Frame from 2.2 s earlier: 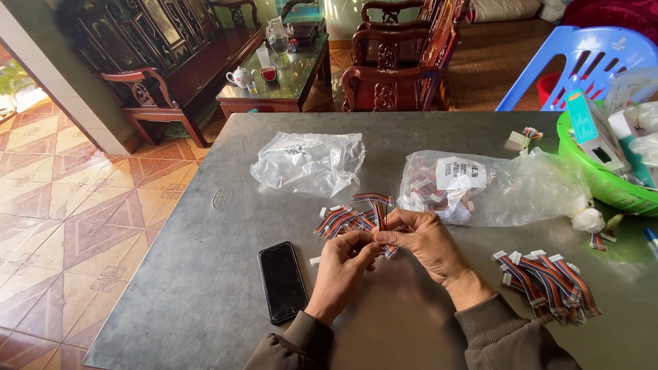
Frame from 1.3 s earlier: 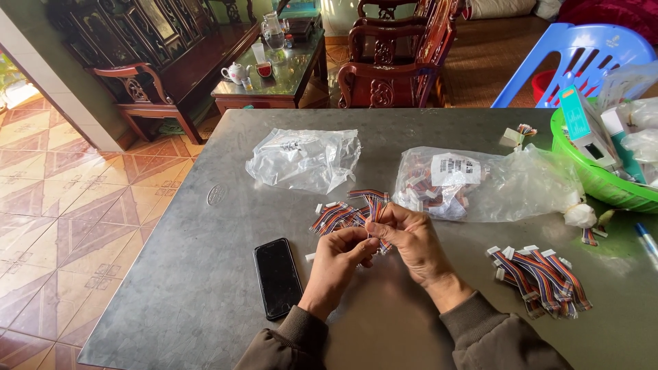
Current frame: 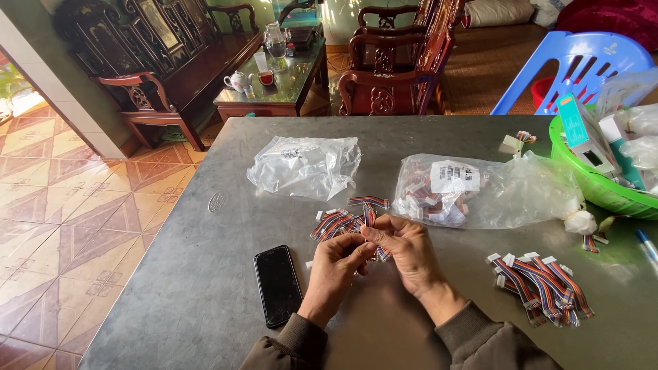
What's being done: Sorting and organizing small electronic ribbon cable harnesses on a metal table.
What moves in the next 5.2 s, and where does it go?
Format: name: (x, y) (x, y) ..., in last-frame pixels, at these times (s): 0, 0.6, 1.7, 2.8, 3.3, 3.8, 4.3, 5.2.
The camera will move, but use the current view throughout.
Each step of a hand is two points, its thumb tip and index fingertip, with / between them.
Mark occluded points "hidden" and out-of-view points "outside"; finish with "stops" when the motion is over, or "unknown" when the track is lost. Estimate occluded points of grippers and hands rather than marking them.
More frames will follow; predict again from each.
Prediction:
multicolored ribbon cable: (369, 219) (374, 222) (372, 224) (372, 224) (373, 223) (380, 228) (380, 226) (377, 221)
left hand: (374, 243)/(372, 254) (382, 252)/(383, 257) (380, 249)/(380, 252) (378, 244)/(375, 255) (378, 245)/(376, 255) (389, 252)/(374, 267) (384, 250)/(382, 262) (375, 242)/(380, 247)
right hand: (364, 231)/(368, 235) (374, 238)/(372, 232) (372, 227)/(377, 230) (370, 224)/(372, 223) (366, 231)/(377, 242) (375, 220)/(384, 233) (376, 221)/(380, 229) (386, 216)/(382, 216)

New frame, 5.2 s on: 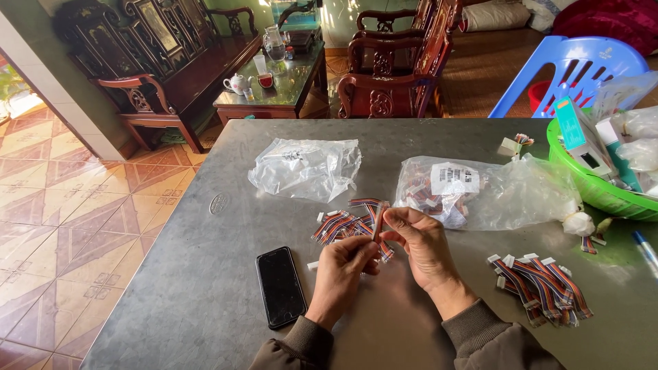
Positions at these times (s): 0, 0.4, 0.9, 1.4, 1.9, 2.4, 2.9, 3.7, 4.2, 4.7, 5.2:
multicolored ribbon cable: (378, 223) (361, 218) (363, 218) (363, 220) (365, 221) (361, 220) (369, 223) (368, 221) (375, 227) (371, 222) (370, 222)
left hand: (376, 244)/(381, 249) (364, 236)/(364, 244) (367, 238)/(367, 247) (367, 239)/(367, 249) (367, 240)/(369, 249) (367, 238)/(367, 249) (371, 242)/(369, 255) (370, 241)/(370, 252) (379, 249)/(380, 252) (374, 243)/(374, 245) (374, 244)/(375, 246)
right hand: (387, 217)/(383, 218) (366, 237)/(364, 234) (370, 234)/(369, 236) (375, 225)/(372, 223) (367, 237)/(367, 238) (367, 234)/(369, 237) (373, 232)/(373, 234) (370, 234)/(371, 240) (378, 227)/(379, 226) (367, 236)/(367, 234) (371, 234)/(373, 231)

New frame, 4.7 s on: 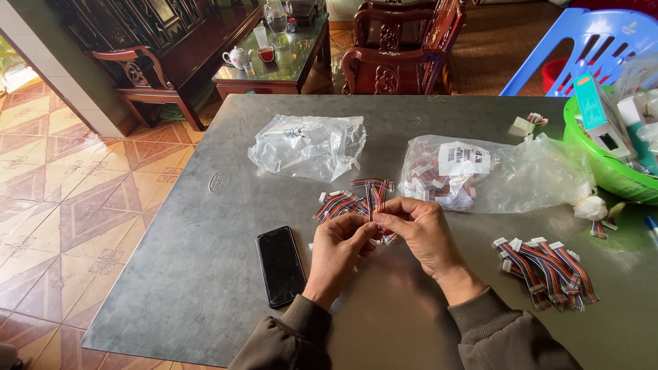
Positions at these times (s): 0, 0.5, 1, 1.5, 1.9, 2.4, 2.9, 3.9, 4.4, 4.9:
multicolored ribbon cable: (375, 201) (375, 202) (379, 201) (381, 201) (379, 201) (378, 200) (380, 200) (400, 195) (400, 192) (403, 201)
left hand: (378, 224)/(378, 225) (378, 224)/(379, 227) (376, 223)/(380, 223) (378, 227)/(381, 227) (374, 221)/(382, 229) (372, 220)/(377, 228) (373, 221)/(377, 230) (356, 263)/(355, 260) (374, 217)/(374, 207) (359, 210)/(363, 201)
right hand: (371, 216)/(372, 214) (376, 214)/(378, 212) (370, 216)/(373, 213) (375, 219)/(379, 218) (374, 215)/(374, 217) (376, 214)/(377, 219) (376, 216)/(376, 220) (389, 199)/(389, 205) (390, 203)/(393, 206) (381, 210)/(385, 210)

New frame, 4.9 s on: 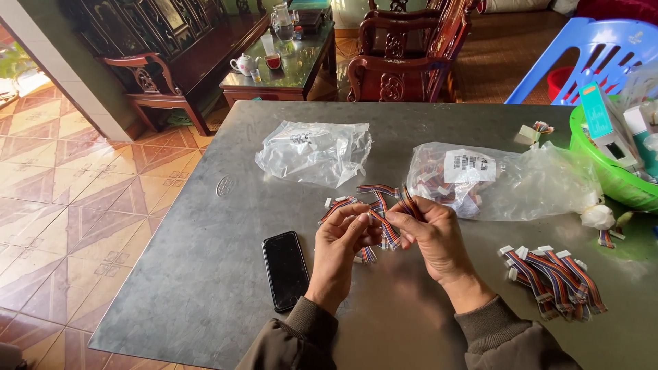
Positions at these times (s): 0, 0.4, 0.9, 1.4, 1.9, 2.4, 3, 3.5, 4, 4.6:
multicolored ribbon cable: (408, 207) (401, 210) (399, 212) (399, 213) (398, 212) (397, 213) (396, 214) (397, 215) (398, 229) (389, 220)
right hand: (387, 215)/(390, 216) (383, 218)/(385, 219) (383, 222)/(384, 222) (382, 222)/(384, 222) (383, 220)/(384, 220) (382, 221)/(382, 220) (381, 221)/(382, 220) (381, 223)/(382, 220) (388, 203)/(378, 219) (382, 222)/(381, 229)

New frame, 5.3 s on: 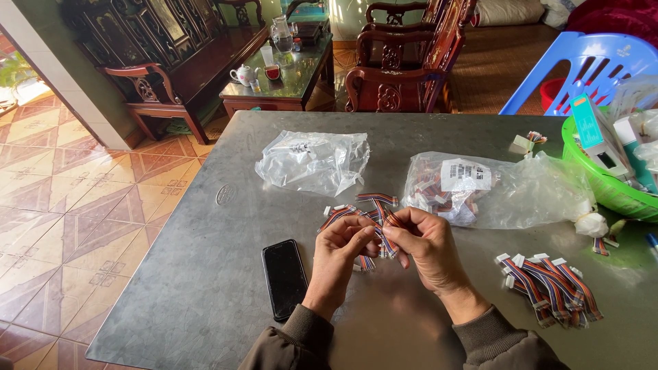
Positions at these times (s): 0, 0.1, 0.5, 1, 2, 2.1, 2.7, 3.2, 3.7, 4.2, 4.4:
left hand: (373, 228)/(372, 229) (374, 235)/(375, 221) (376, 235)/(375, 216) (375, 234)/(375, 216) (374, 233)/(376, 215) (375, 234)/(376, 217) (374, 233)/(375, 216) (373, 233)/(374, 216) (374, 233)/(375, 217) (372, 231)/(371, 221) (370, 231)/(367, 220)
right hand: (386, 228)/(389, 234) (391, 226)/(393, 232) (392, 231)/(397, 238) (390, 231)/(396, 239) (387, 231)/(392, 238) (387, 228)/(384, 232) (387, 228)/(388, 237) (383, 230)/(384, 235) (384, 227)/(384, 237) (380, 233)/(375, 232) (397, 211)/(376, 227)

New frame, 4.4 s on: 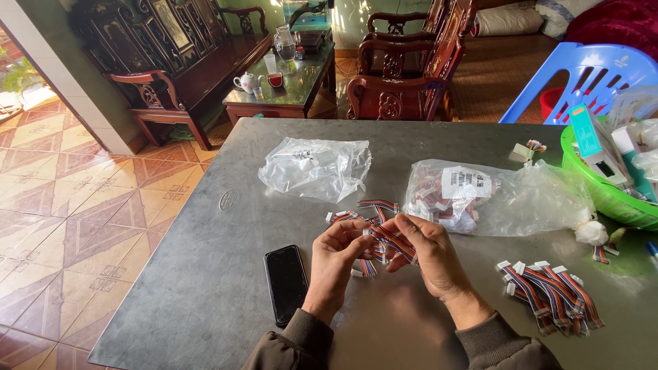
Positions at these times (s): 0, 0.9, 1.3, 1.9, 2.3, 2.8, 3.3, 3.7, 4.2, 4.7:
right hand: (398, 217)/(378, 233) (382, 235)/(379, 240) (380, 240)/(378, 241) (383, 237)/(385, 239) (381, 236)/(384, 236) (387, 236)/(389, 239) stops

